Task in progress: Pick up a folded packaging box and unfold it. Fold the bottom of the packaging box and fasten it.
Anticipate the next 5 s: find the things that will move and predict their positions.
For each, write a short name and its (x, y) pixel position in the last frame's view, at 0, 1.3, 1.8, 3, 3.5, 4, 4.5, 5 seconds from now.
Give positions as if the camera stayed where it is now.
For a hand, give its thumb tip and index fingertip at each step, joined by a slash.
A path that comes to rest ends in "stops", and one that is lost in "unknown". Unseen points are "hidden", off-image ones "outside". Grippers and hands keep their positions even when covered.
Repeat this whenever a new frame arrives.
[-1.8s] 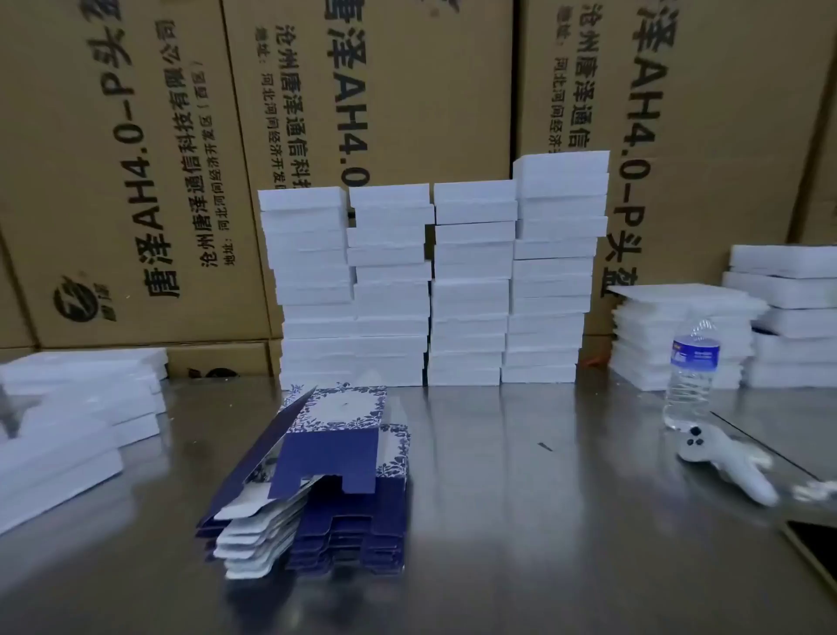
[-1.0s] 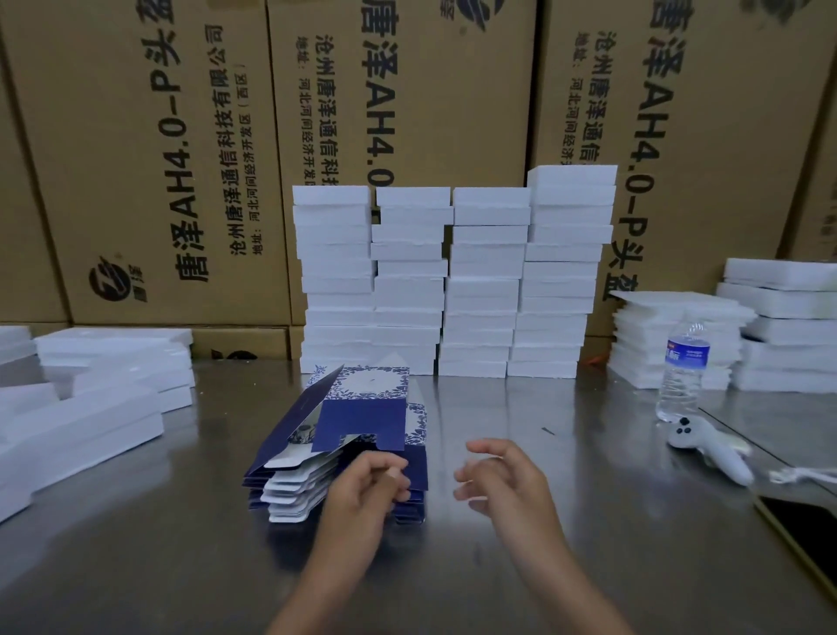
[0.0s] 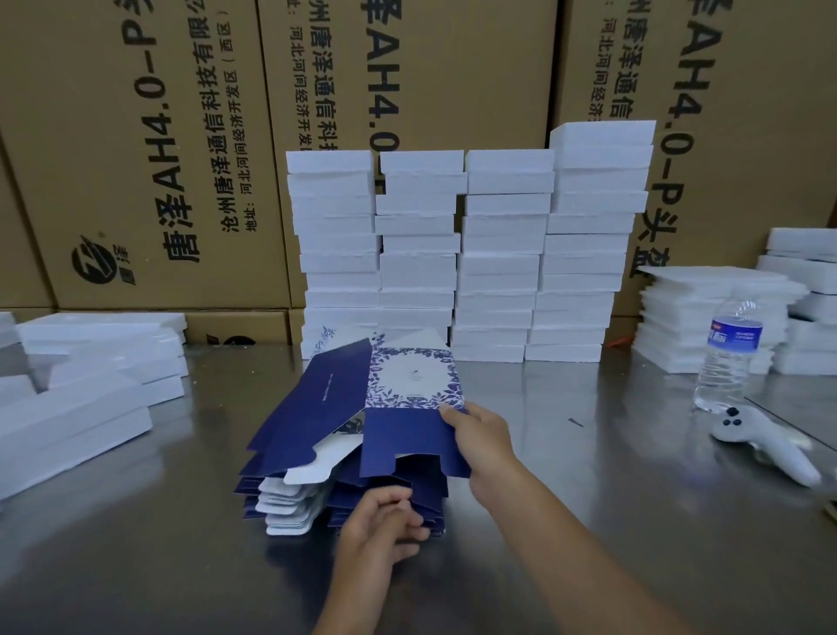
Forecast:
navy blue floral packaging box: (368, 397) (513, 462) (513, 479) (541, 506) (604, 519) (543, 492) (537, 493) (531, 521)
left hand: (404, 504)/(413, 496) (411, 456)/(431, 495) (408, 471)/(429, 492) (433, 467)/(503, 478) (534, 563)/(503, 499) (500, 514)/(477, 478) (471, 517)/(471, 488) (420, 462)/(454, 496)
right hand: (440, 408)/(436, 414) (625, 480)/(610, 510) (631, 484)/(626, 517) (663, 473)/(653, 506) unknown

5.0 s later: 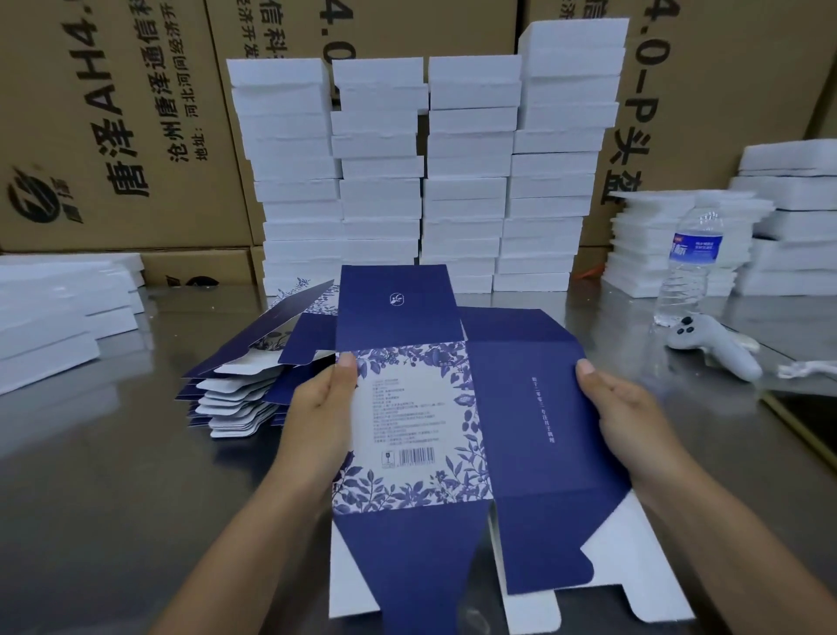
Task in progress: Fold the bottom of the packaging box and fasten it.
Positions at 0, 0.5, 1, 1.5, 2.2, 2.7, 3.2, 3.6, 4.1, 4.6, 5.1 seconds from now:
navy blue floral packaging box: (479, 419) (488, 433) (466, 393) (455, 361) (459, 344) (459, 340) (509, 337) (494, 364) (469, 356) (478, 360) (483, 358)
left hand: (353, 348)/(390, 382) (360, 355)/(395, 397) (338, 350)/(355, 387) (326, 350)/(355, 374) (338, 357)/(368, 385) (331, 343)/(410, 340) (432, 458)/(447, 346) (438, 435)/(445, 367) (462, 424)/(435, 362) (429, 383)/(419, 351) (429, 380)/(430, 361)
right hand: (574, 360)/(549, 396) (599, 362)/(582, 389) (586, 365)/(577, 402) (574, 363)/(554, 404) (568, 366)/(553, 402) (560, 375)/(559, 363) (546, 378)/(517, 400) (574, 346)/(524, 360) (506, 397)/(511, 337) (553, 358)/(520, 381) (522, 395)/(536, 411)

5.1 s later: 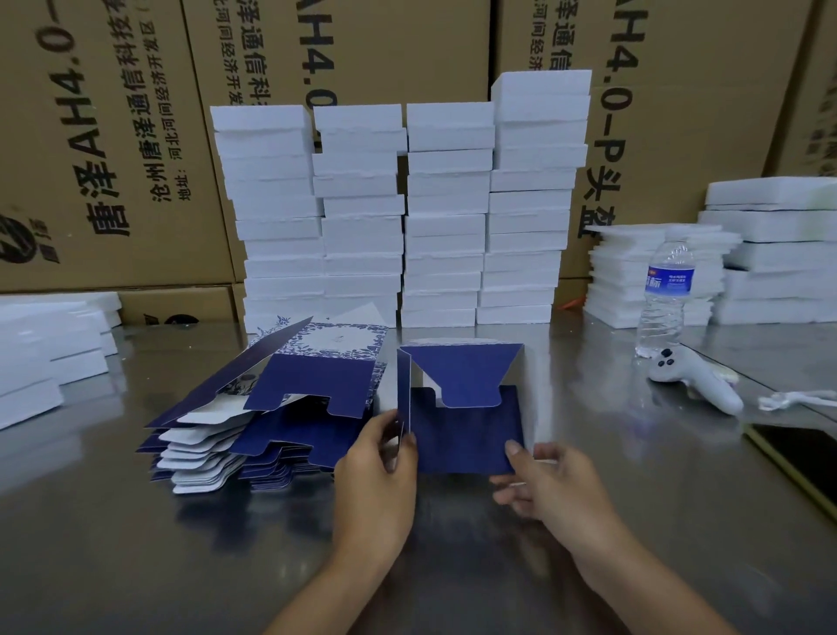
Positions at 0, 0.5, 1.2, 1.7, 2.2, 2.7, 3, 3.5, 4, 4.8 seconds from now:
navy blue floral packaging box: (460, 399) (460, 399) (464, 406) (458, 405) (459, 406) (457, 407) (462, 406) (450, 415) (461, 422) (450, 422)
left hand: (405, 425)/(406, 404) (414, 431)/(403, 424) (445, 460)/(425, 444) (461, 471)/(440, 446) (432, 459)/(429, 447) (420, 455)/(414, 448) (416, 446)/(411, 437) (457, 441)/(390, 357) (470, 466)/(413, 391) (445, 438)/(415, 401)
right hand: (502, 438)/(517, 454) (509, 441)/(498, 472) (475, 451)/(474, 486) (455, 456)/(456, 494) (474, 452)/(475, 488) (501, 436)/(501, 483) (511, 428)/(535, 433) (471, 497)/(502, 368) (512, 426)/(517, 444) (497, 448)/(536, 486)

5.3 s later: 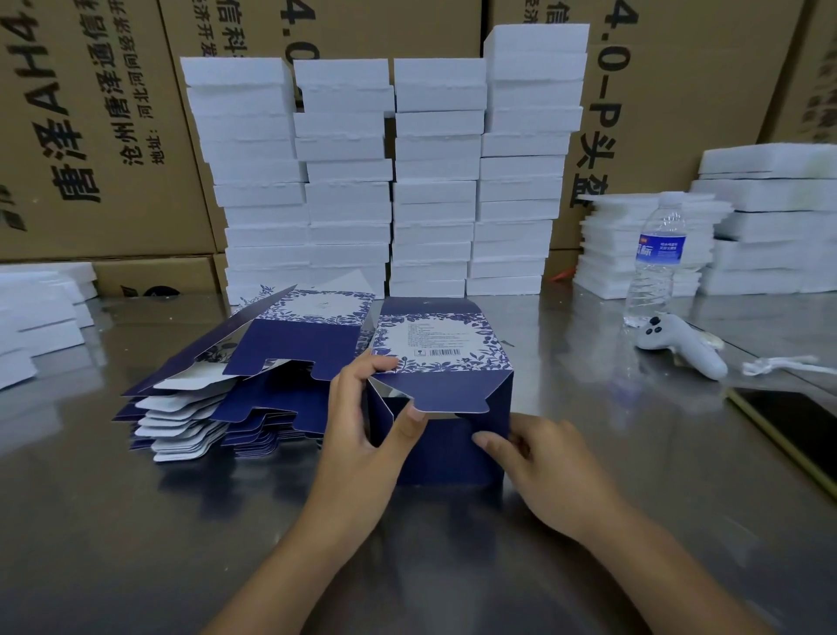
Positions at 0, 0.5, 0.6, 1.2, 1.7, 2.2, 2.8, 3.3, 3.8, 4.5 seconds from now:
navy blue floral packaging box: (439, 385) (440, 385) (440, 385) (427, 381) (418, 379) (448, 387) (465, 392) stops
left hand: (427, 401)/(403, 361) (429, 401)/(400, 359) (427, 396)/(399, 358) (383, 383)/(381, 344) (352, 367)/(364, 341) (413, 406)/(404, 353) (425, 412)/(405, 400) (400, 393)/(402, 412) (404, 399)/(402, 409) (407, 423)/(398, 446)
right hand: (475, 427)/(506, 456) (477, 436)/(509, 464) (477, 435)/(505, 462) (468, 440)/(507, 475) (463, 457)/(503, 481) (477, 406)/(495, 345) (512, 378)/(504, 371) (507, 379)/(496, 371) (507, 381)/(494, 362) (509, 377)/(500, 362)

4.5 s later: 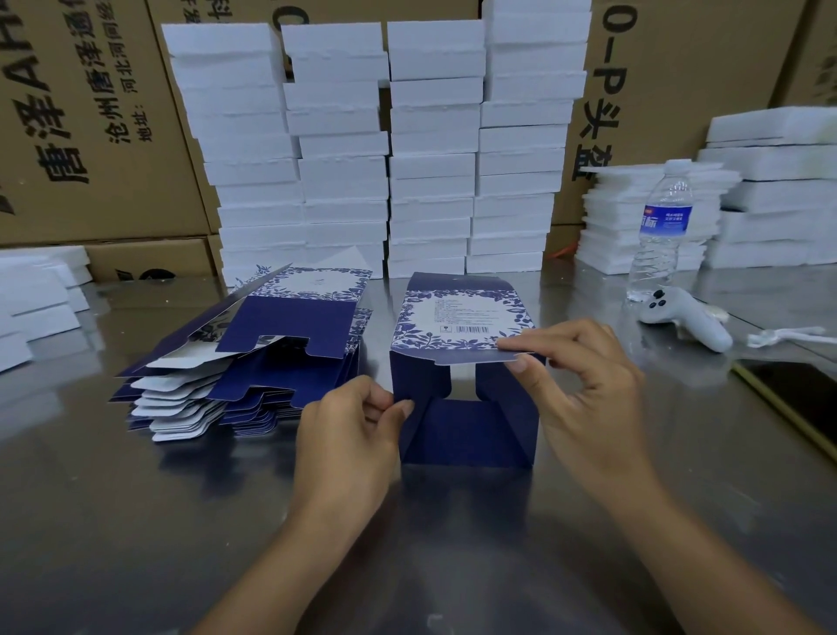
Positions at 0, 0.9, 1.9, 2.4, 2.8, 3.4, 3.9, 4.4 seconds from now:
navy blue floral packaging box: (464, 363) (467, 362) (465, 362) (467, 368) (461, 384) (454, 386) (451, 379) (450, 376)
left hand: (406, 399)/(397, 421) (413, 437)/(397, 449) (412, 354)/(401, 300) (432, 377)/(425, 341) (449, 383)/(445, 349) (436, 371)/(431, 359) (405, 356)/(413, 356) (393, 361)/(409, 341)
right hand: (510, 349)/(501, 334) (511, 345)/(504, 335) (498, 349)/(493, 341) (499, 362)/(484, 336) (470, 376)/(463, 347) (485, 360)/(484, 366) (501, 353)/(485, 334) (513, 345)/(491, 323)

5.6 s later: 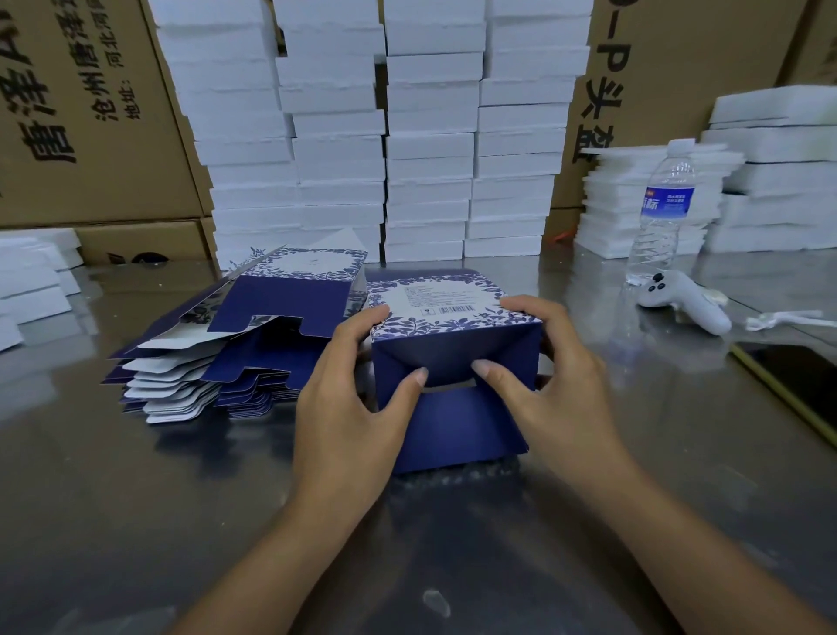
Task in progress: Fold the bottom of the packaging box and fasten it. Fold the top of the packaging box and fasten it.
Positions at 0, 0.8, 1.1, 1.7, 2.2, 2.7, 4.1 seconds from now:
navy blue floral packaging box: (451, 359) (456, 359) (441, 304) (453, 355) (473, 364) (463, 369) (453, 369)
left hand: (427, 370)/(399, 308) (369, 335)/(397, 304) (354, 350)/(363, 297) (407, 358)/(374, 314) (439, 373)/(441, 301) (420, 342)/(419, 354) (371, 323)/(365, 342)
right hand: (473, 359)/(501, 302) (532, 310)/(516, 291) (509, 346)/(519, 287) (492, 346)/(525, 265) (497, 334)/(498, 322) (491, 332)/(476, 350) (499, 330)/(487, 355)

